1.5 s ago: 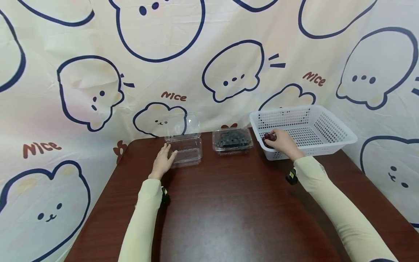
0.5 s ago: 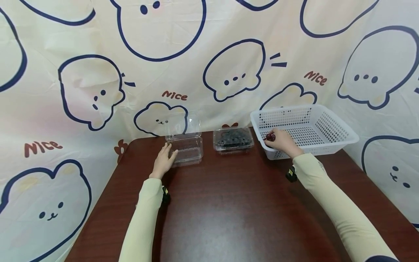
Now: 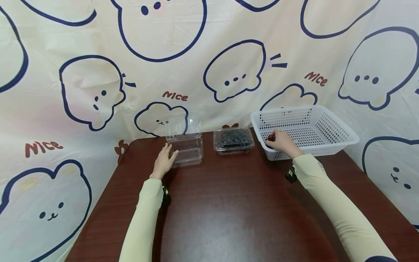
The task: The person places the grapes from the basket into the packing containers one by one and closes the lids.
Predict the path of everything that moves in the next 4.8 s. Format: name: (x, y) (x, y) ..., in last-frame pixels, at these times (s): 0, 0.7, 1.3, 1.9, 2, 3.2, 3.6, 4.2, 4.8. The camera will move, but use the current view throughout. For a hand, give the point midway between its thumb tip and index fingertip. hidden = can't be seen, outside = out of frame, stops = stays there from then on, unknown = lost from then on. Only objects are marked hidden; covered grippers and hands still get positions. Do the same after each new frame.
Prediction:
bunch of red grapes: (270, 138) (272, 137) (272, 135) (272, 134) (272, 133) (264, 128) (263, 128) (262, 128) (257, 127)
right hand: (265, 139) (266, 134) (268, 130) (268, 124) (267, 122) (259, 115) (257, 115) (257, 115) (252, 117)

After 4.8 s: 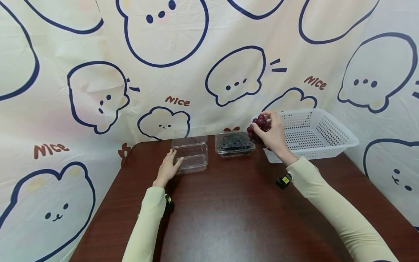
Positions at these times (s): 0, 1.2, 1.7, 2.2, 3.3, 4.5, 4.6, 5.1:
bunch of red grapes: (258, 130) (251, 130) (250, 130) (248, 134) (247, 136) (245, 137) (245, 137) (241, 139)
right hand: (253, 119) (246, 119) (244, 119) (242, 121) (240, 124) (239, 124) (238, 125) (235, 127)

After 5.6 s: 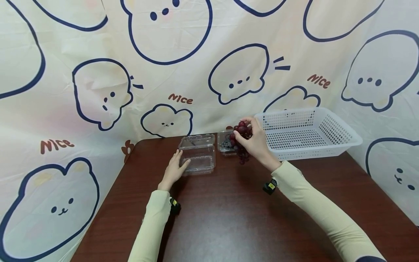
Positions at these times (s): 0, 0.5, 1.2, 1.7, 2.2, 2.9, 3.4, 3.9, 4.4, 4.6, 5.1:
bunch of red grapes: (241, 138) (235, 138) (223, 137) (220, 137) (215, 139) (212, 140) (210, 140) (208, 139) (207, 139) (207, 139) (205, 141)
right hand: (233, 126) (227, 127) (216, 125) (212, 125) (207, 127) (204, 128) (201, 129) (200, 127) (199, 127) (198, 128) (197, 130)

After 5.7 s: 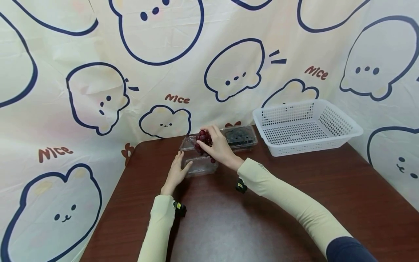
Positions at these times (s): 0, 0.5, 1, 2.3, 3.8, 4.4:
bunch of red grapes: (203, 143) (201, 146) (197, 153) (196, 155) (193, 162) (193, 162)
right hand: (195, 135) (193, 140) (190, 146) (190, 151) (187, 162) (187, 161)

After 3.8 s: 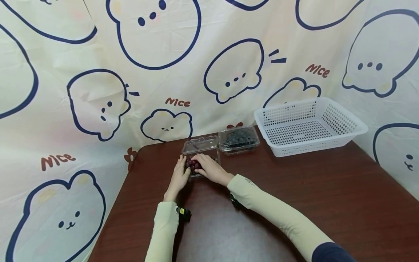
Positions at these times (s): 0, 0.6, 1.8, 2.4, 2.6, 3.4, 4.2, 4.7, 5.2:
left hand: (183, 162) (184, 162) (185, 161) (183, 161) (183, 160) (185, 159) (183, 160) (178, 157) (177, 150)
right hand: (189, 165) (189, 164) (189, 164) (191, 161) (195, 158) (203, 152) (204, 152) (203, 148) (203, 148)

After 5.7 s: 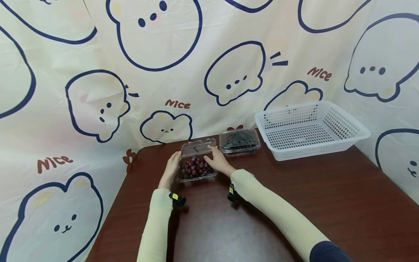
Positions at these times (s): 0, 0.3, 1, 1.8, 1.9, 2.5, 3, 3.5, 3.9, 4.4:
right hand: (202, 151) (203, 151) (203, 150) (206, 147) (206, 146) (209, 145) stops

